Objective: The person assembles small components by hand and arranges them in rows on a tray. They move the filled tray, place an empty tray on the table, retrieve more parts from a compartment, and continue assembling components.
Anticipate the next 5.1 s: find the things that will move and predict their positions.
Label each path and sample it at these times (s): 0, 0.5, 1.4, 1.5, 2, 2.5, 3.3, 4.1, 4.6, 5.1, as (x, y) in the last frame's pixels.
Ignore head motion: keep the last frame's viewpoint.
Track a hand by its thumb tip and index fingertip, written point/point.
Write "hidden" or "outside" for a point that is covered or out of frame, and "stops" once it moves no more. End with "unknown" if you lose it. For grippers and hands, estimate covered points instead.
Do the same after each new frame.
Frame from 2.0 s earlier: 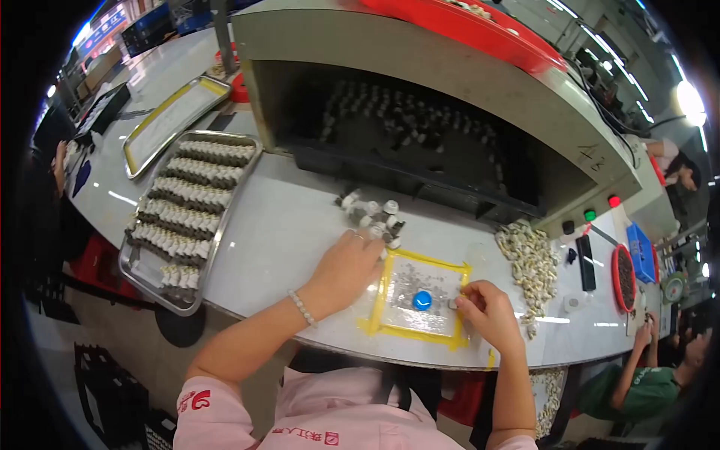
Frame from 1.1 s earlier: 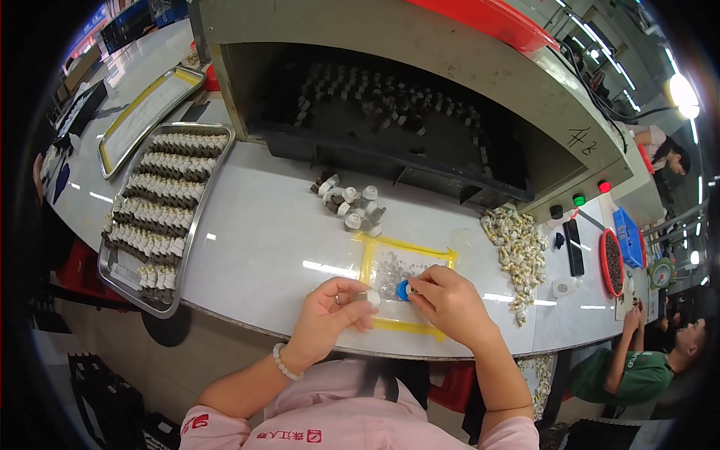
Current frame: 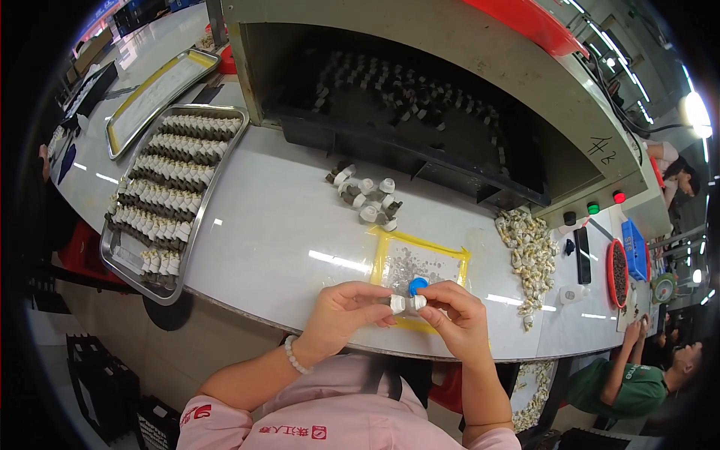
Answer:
small translucent glue bottle: (569, 295) (569, 295) (569, 295) (569, 295) (558, 289) (461, 300) (453, 300) (566, 288) (569, 295) (569, 295)
white and dark figurine lower half: (395, 304) (393, 309) (127, 240) (122, 256) (139, 274) (146, 260) (145, 262) hidden hidden hidden
white and gold figurine upper half: (419, 303) (405, 309) (134, 227) (127, 246) (147, 259) (147, 252) (146, 253) hidden hidden hidden
left hand: (382, 311)/(388, 293) (382, 316)/(389, 300) (132, 247)/(124, 237) (126, 261)/(118, 253) (145, 272)/(137, 266) (142, 268)/(141, 261) (135, 273)/(138, 262) (134, 270)/(132, 258) (181, 270)/(166, 242) (322, 222)/(343, 187)
right hand: (418, 313)/(417, 293) (405, 321)/(404, 302) (583, 294)/(599, 299) (573, 289)/(588, 291) (567, 287)/(565, 273) (454, 311)/(462, 293) (449, 314)/(465, 301) (560, 287)/(566, 278) (573, 294)/(586, 296) (503, 306)/(512, 293)

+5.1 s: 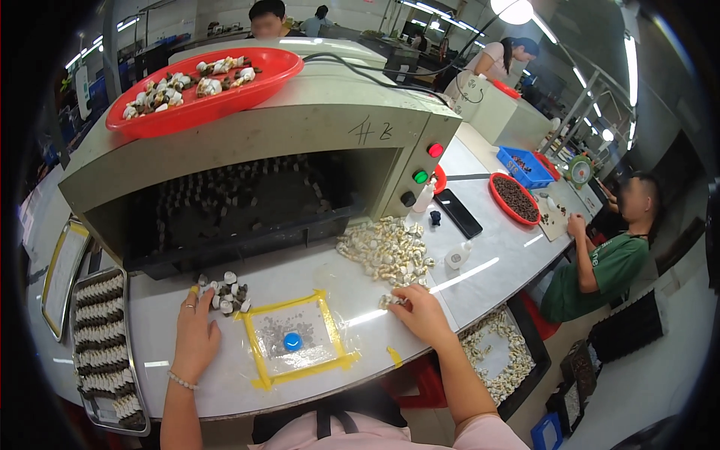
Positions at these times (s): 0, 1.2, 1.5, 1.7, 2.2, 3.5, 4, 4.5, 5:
white and dark figurine lower half: hidden (226, 359) (264, 354) (270, 355) (287, 356) (294, 365) (116, 426) (117, 421) (115, 417)
white and gold figurine upper half: (388, 300) (319, 336) (308, 329) (302, 338) (303, 336) (301, 361) (113, 415) (116, 411) (112, 409)
white and gold figurine upper half: hidden hidden hidden hidden hidden hidden (375, 291) (370, 298) (351, 321)
left hand: (209, 327)/(207, 293) (218, 359)/(216, 350) (254, 363)/(252, 348) (262, 366)/(261, 350) (278, 369)/(275, 354) (285, 375)/(283, 362) (120, 426)/(111, 423) (120, 422)/(114, 417) (117, 424)/(102, 414)
right hand: (395, 308)/(397, 292) (326, 345)/(321, 333) (312, 335)/(303, 323) (308, 344)/(299, 333) (307, 343)/(298, 331) (309, 359)/(301, 346) (375, 297)/(376, 286) (371, 306)/(367, 294) (357, 328)/(348, 315)

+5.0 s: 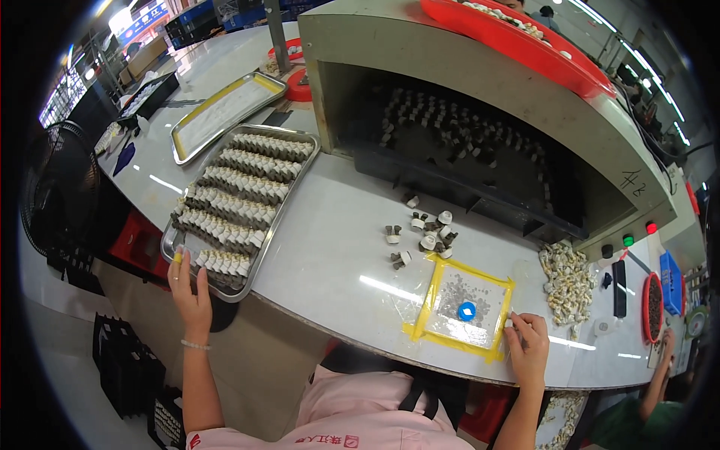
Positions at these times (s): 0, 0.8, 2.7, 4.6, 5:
white and dark figurine lower half: (401, 260) (407, 282) (210, 244) hidden hidden
white and gold figurine upper half: (510, 324) (470, 312) (218, 235) hidden hidden
white and gold figurine upper half: hidden hidden hidden (517, 311) (490, 318)
left hand: (197, 270)/(187, 252) (411, 293)/(413, 284) (212, 256)/(205, 243) (258, 265)/(252, 249) (386, 250)/(400, 236)
right hand: (509, 332)/(513, 317) (474, 321)/(473, 310) (553, 318)/(556, 311) (520, 319)/(521, 304) (493, 326)/(495, 313)

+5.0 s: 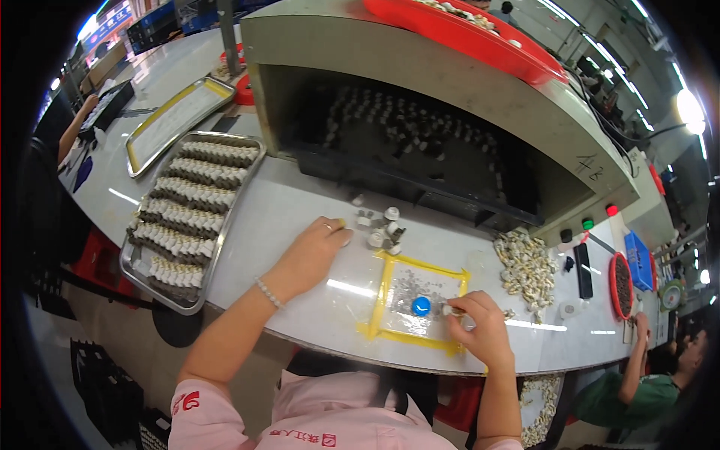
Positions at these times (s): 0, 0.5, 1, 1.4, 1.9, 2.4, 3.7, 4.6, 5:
white and dark figurine lower half: (341, 229) (370, 292) (403, 318) (404, 321) (401, 320) (336, 295) hidden hidden hidden
white and gold figurine upper half: (449, 310) (429, 305) (428, 313) (414, 322) (413, 322) (354, 287) hidden hidden hidden
white and dark figurine lower half: hidden hidden (377, 239) (377, 239) (377, 239) hidden hidden (374, 299) (398, 320)
white and gold figurine upper half: hidden hidden hidden hidden hidden (499, 306) (465, 306) (433, 304) (426, 315)
left hand: (336, 250)/(349, 235) (362, 295)/(372, 290) (392, 324)/(398, 310) (393, 324)/(398, 313) (391, 325)/(394, 313) (324, 307)/(319, 288) (372, 258)/(363, 237) (376, 308)/(386, 290) (388, 322)/(393, 310)
right hand: (452, 318)/(452, 305) (434, 313)/(431, 303) (430, 323)/(428, 304) (416, 330)/(413, 311) (460, 326)/(463, 310) (497, 314)/(499, 299) (467, 316)/(471, 302) (435, 314)/(434, 300) (426, 325)/(425, 307)

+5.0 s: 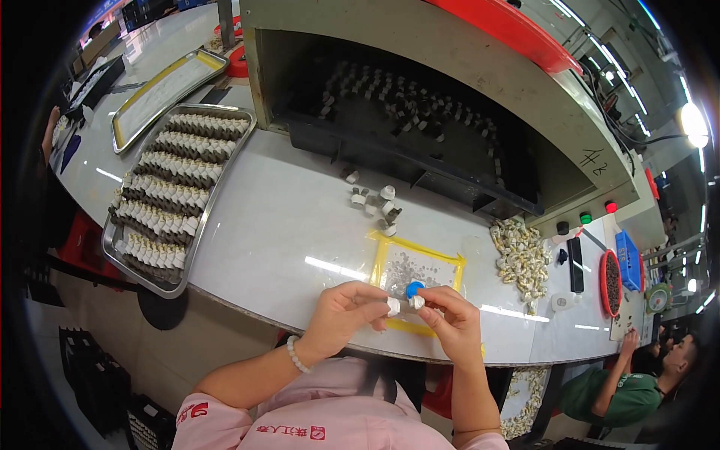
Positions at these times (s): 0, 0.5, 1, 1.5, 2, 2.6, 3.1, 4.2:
white and dark figurine lower half: (390, 306) (392, 309) (363, 302) (110, 241) (113, 248) hidden hidden hidden
white and gold figurine upper half: (419, 301) (403, 309) (374, 300) (117, 230) (117, 237) hidden hidden hidden
white and dark figurine lower half: (359, 197) (359, 197) (359, 197) (359, 197) (359, 197) (356, 231) (354, 260) (390, 308)
white and gold figurine upper half: hidden hidden hidden (505, 273) (493, 288) (428, 297) (418, 293) (399, 311)
left hand: (378, 307)/(384, 295) (380, 312)/(387, 301) (357, 311)/(357, 295) (117, 245)/(111, 240) (120, 248)/(117, 245) (351, 212)/(362, 197) (354, 261)/(360, 259) (381, 312)/(389, 297)
right hand: (418, 312)/(418, 293) (404, 321)/(403, 303) (480, 291)/(484, 281) (503, 283)/(507, 271) (492, 299)/(496, 285) (434, 305)/(431, 290) (425, 301)/(421, 288) (400, 323)/(398, 300)

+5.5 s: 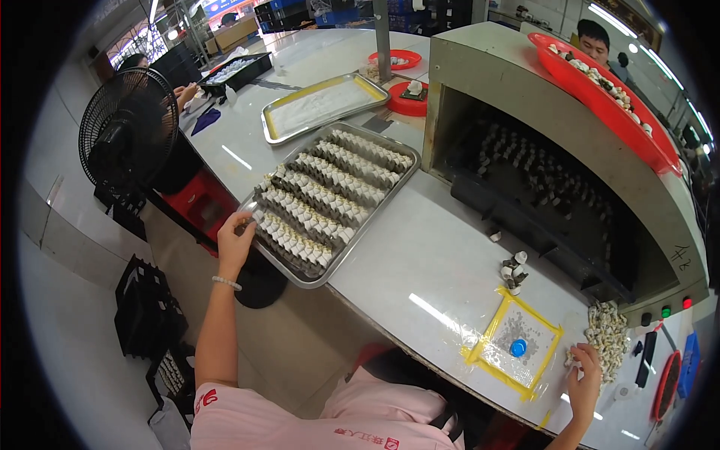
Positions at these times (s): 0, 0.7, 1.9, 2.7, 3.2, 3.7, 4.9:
white and dark figurine lower half: (506, 271) hidden (494, 346) (493, 357) (471, 339) (239, 213) hidden
white and gold figurine upper half: (571, 358) (553, 362) (524, 351) (500, 359) (477, 343) (248, 207) hidden
white and gold figurine upper half: hidden hidden hidden hidden hidden (585, 335) (540, 360)
left hand: (253, 223)/(250, 216) (484, 288)/(496, 272) (488, 342)/(494, 338) (488, 350)/(489, 349) (463, 348)/(465, 332) (245, 208)/(237, 204) (499, 299)/(513, 287)
right hand: (575, 367)/(576, 353) (550, 369)/(556, 354) (522, 360)/(527, 345) (498, 368)/(503, 351) (547, 353)/(552, 339) (584, 344)/(588, 330) (536, 368)/(545, 356)

